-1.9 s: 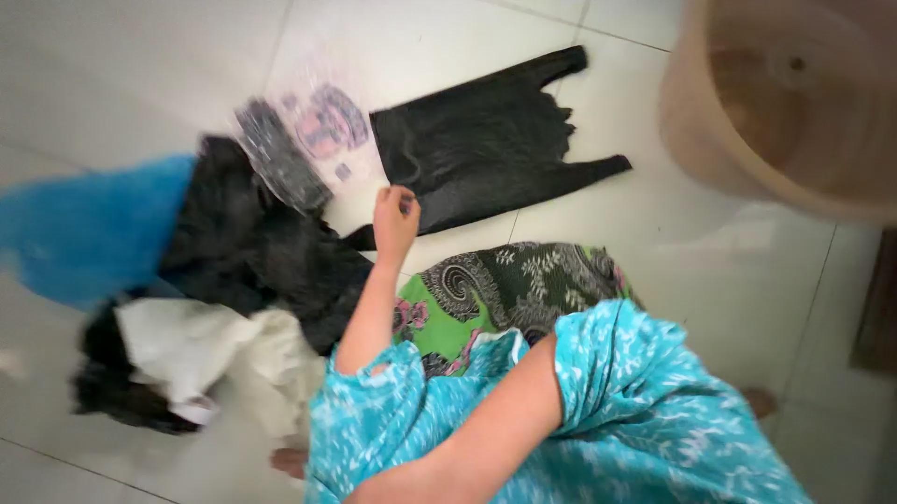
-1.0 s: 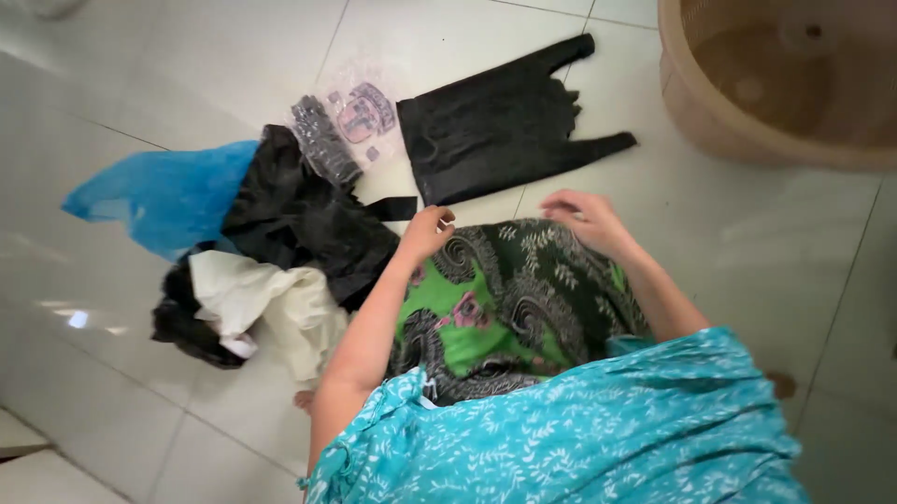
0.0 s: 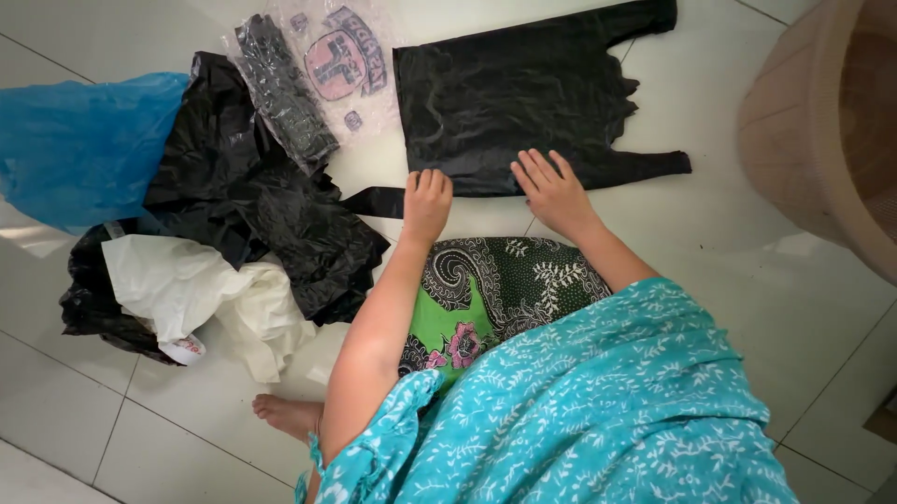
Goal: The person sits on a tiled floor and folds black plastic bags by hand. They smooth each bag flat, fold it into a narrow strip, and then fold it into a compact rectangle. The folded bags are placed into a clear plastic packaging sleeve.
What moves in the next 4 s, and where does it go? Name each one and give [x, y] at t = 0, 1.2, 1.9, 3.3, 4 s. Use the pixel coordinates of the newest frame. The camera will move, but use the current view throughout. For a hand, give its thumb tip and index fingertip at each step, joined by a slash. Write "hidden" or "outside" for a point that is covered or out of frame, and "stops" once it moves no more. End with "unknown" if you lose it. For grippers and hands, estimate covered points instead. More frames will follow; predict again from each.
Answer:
black plastic carrier bag: [512, 109] [516, 129] [518, 127] stops
left hand: [443, 193]/[443, 177] [421, 186]/[412, 181] [420, 177]/[403, 161] [513, 161]/[504, 136] [492, 155]/[472, 115]
right hand: [532, 196]/[515, 164] [609, 173]/[611, 157] [577, 168]/[565, 134] [530, 184]/[532, 141] [548, 168]/[567, 121]

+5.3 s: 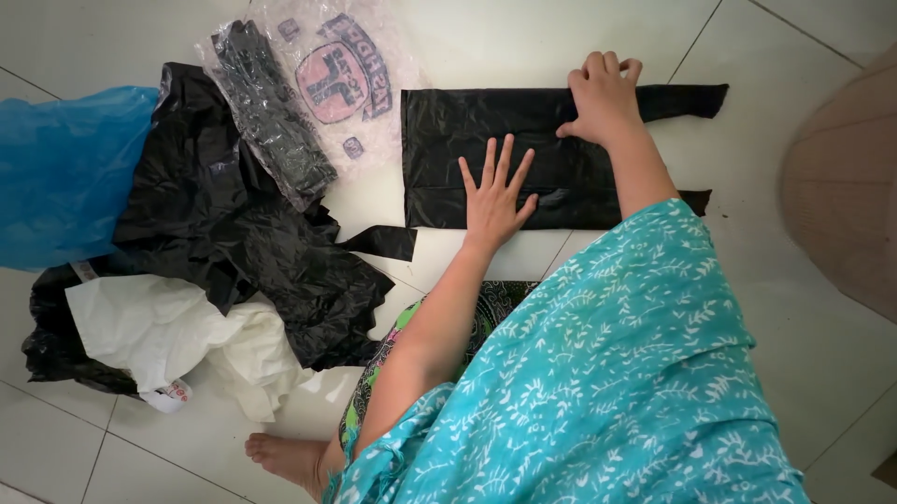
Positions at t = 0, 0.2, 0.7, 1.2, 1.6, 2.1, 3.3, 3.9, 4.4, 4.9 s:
black plastic carrier bag: [530, 157] [535, 159] [538, 177] [539, 177] [539, 178] [538, 177] [541, 161] [538, 164] [551, 177] [553, 166]
right hand: [561, 132]/[579, 89] [569, 115]/[575, 97] [565, 164]/[566, 162] [566, 165]/[547, 139] [577, 163]/[558, 138] [551, 200]/[558, 143] [542, 200]/[539, 188] [585, 193]/[566, 181] [595, 182]/[587, 170] [617, 156]/[626, 152]

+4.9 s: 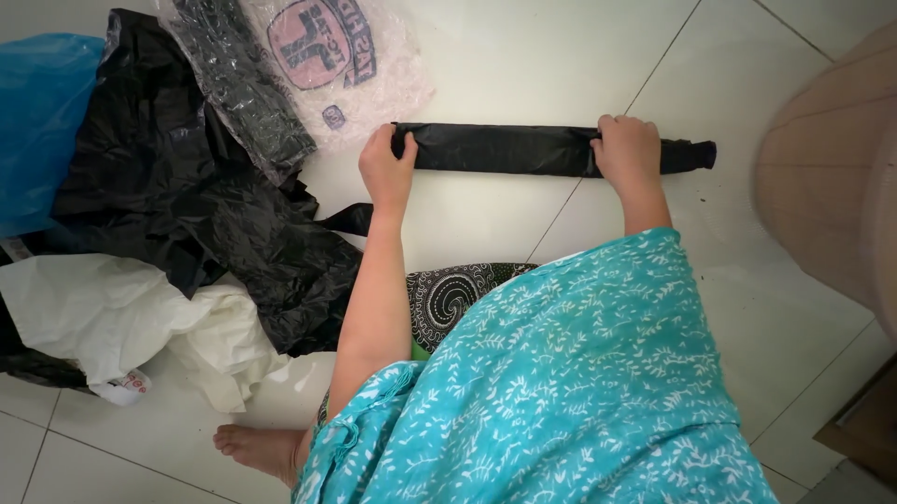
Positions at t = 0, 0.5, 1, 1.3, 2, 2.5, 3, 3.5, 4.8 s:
black plastic carrier bag: [533, 150] [533, 148] [532, 148] [525, 148] [530, 151] [538, 151] [539, 146] [550, 145] [501, 140]
left hand: [409, 133]/[395, 130] [511, 171]/[520, 125] [500, 165]/[500, 118] [451, 143]/[437, 101] [422, 148]/[408, 111] [425, 152]/[412, 109] [425, 147]/[416, 106] [431, 146]/[421, 106] [541, 140]/[573, 138]
right hand: [595, 141]/[604, 137] [541, 165]/[552, 125] [559, 153]/[574, 114] [557, 152]/[575, 112] [395, 177]/[398, 130] [456, 159]/[478, 118] [570, 142]/[596, 99] [641, 131]/[655, 94] [581, 152]/[594, 134]

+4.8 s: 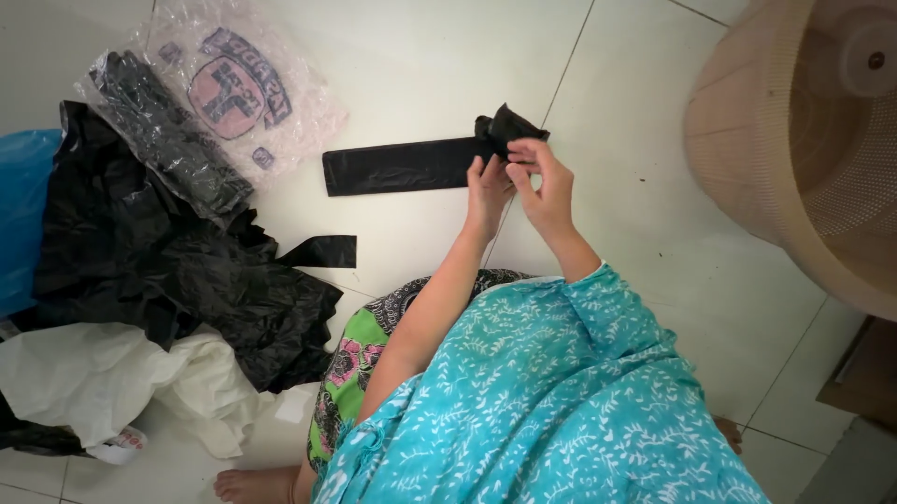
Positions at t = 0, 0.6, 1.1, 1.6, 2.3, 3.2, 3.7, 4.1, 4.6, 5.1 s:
black plastic carrier bag: [437, 164] [447, 166] [430, 169] [427, 172] [422, 174] [450, 181] [446, 183] [431, 176] [432, 171] [440, 172]
left hand: [479, 157]/[514, 148] [486, 157]/[518, 140] [490, 156]/[511, 142] [442, 150]/[474, 136] [510, 202]/[478, 161] [484, 213]/[475, 170] [489, 227]/[482, 196] [476, 214]/[471, 210] [463, 209]/[463, 218] [439, 195]/[443, 200]
right hand: [510, 165]/[518, 146] [528, 163]/[551, 146] [519, 168]/[521, 128] [491, 185]/[505, 136] [540, 153]/[540, 145] [524, 209]/[528, 190] [554, 201]/[549, 185] [513, 206]/[484, 172] [486, 193]/[484, 181] [484, 186]/[484, 179]

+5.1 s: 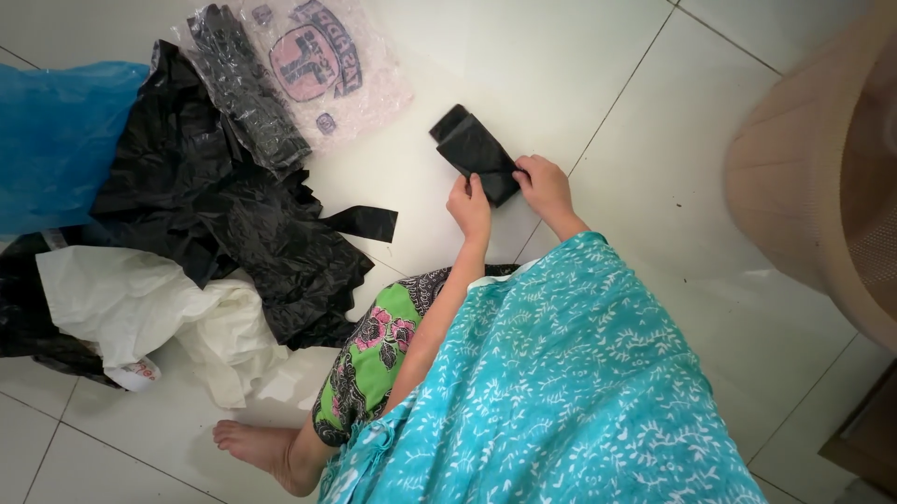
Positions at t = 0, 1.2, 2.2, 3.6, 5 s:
black plastic carrier bag: [478, 154] [483, 152] [483, 148] [503, 167] [576, 170]
clear printed sleeve of folded bags: [287, 73] [287, 73] [287, 73] [287, 73] [439, 126]
left hand: [474, 175]/[476, 181] [478, 170]/[475, 184] [475, 174]/[467, 165] [488, 179]/[483, 174] [496, 201]/[472, 185]
right hand: [516, 174]/[518, 168] [479, 175]/[475, 142] [475, 174]/[477, 144] [501, 159]/[517, 145] [577, 180]/[582, 144]

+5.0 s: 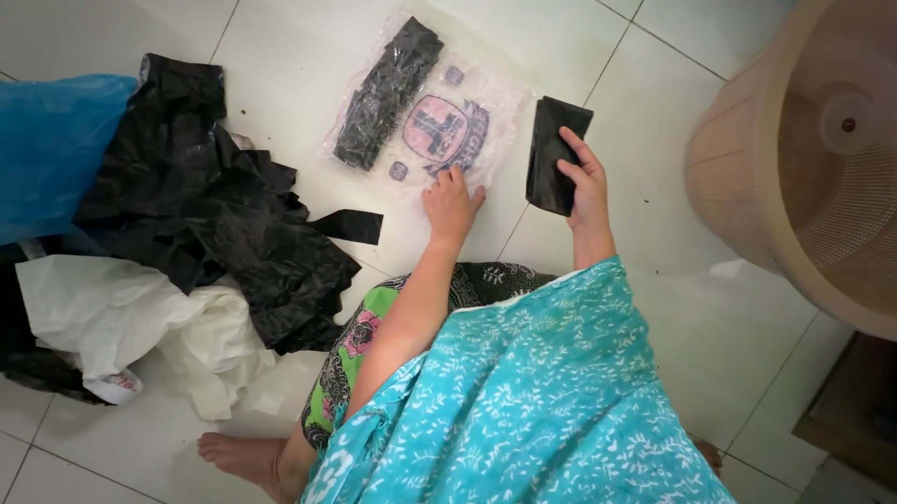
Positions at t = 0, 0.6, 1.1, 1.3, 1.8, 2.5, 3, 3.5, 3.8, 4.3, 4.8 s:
black plastic carrier bag: [556, 155] [556, 161] [526, 159] [514, 177] [500, 173] [501, 191] [520, 178] [507, 176] [500, 179] [465, 160] [452, 138]
clear printed sleeve of folded bags: [423, 119] [419, 107] [419, 122] [425, 127] [426, 114] [417, 122] [450, 142] [478, 169] stops
left hand: [481, 191]/[457, 176] [465, 172]/[460, 167] [465, 180]/[461, 178] [464, 176]/[460, 174] [401, 147]/[397, 150] [363, 145]/[364, 155] [478, 202]/[474, 194] [522, 228]/[518, 225] [399, 174]/[399, 156] [406, 185]/[406, 158] [406, 177]/[403, 156]
right hand: [559, 165]/[561, 130] [562, 162]/[564, 134] [535, 159]/[532, 134] [526, 171]/[513, 149] [516, 171]/[505, 143] [520, 180]/[500, 159] [534, 173]/[521, 149] [516, 185]/[507, 149] [507, 184]/[503, 146] [475, 183]/[483, 128] [442, 163]/[465, 102]

